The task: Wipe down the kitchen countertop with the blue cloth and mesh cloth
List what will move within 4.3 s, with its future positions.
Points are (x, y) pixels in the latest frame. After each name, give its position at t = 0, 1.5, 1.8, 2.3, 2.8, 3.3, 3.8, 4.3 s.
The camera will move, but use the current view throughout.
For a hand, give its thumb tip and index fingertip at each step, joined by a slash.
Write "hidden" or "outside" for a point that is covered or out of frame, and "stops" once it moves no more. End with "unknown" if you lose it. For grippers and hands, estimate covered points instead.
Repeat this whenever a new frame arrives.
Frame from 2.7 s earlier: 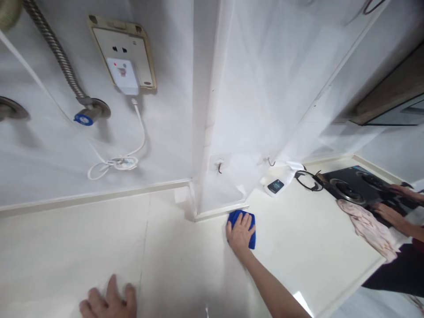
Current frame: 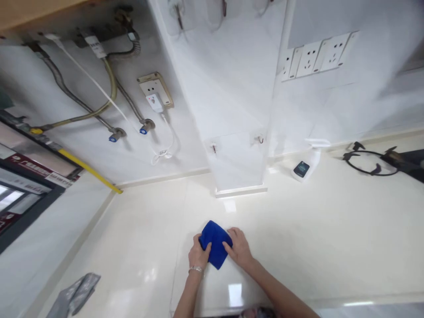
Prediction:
blue cloth: (215, 243) (213, 253) (219, 250) (225, 247) (229, 242) stops
left hand: (208, 242)/(202, 236) (204, 259)/(200, 250) (209, 258)/(206, 259) (208, 238)/(204, 231) (209, 235)/(204, 225) (214, 254)/(217, 246) (213, 248)/(216, 249) (211, 267)/(216, 252)
right hand: (226, 240)/(226, 231) (225, 255)/(217, 237) (230, 237)/(224, 229) (247, 242)/(246, 240) (257, 230)/(255, 239) (254, 250)/(254, 233) (255, 252)/(247, 241) (254, 240)/(259, 235)

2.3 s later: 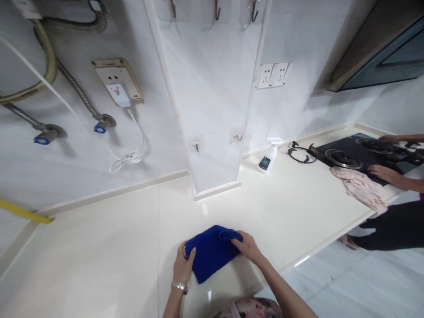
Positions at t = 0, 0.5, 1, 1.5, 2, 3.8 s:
blue cloth: (212, 251) (216, 244) (217, 245) (217, 246) (216, 247) (180, 186)
left hand: (192, 247)/(186, 242) (194, 243)/(186, 234) (201, 262)/(203, 253) (200, 256)/(202, 256) (200, 277)/(204, 259) unknown
right hand: (232, 238)/(231, 237) (240, 224)/(238, 233) (239, 243)/(237, 227) (240, 245)/(232, 237) (237, 235)/(240, 229) (173, 189)/(176, 181)

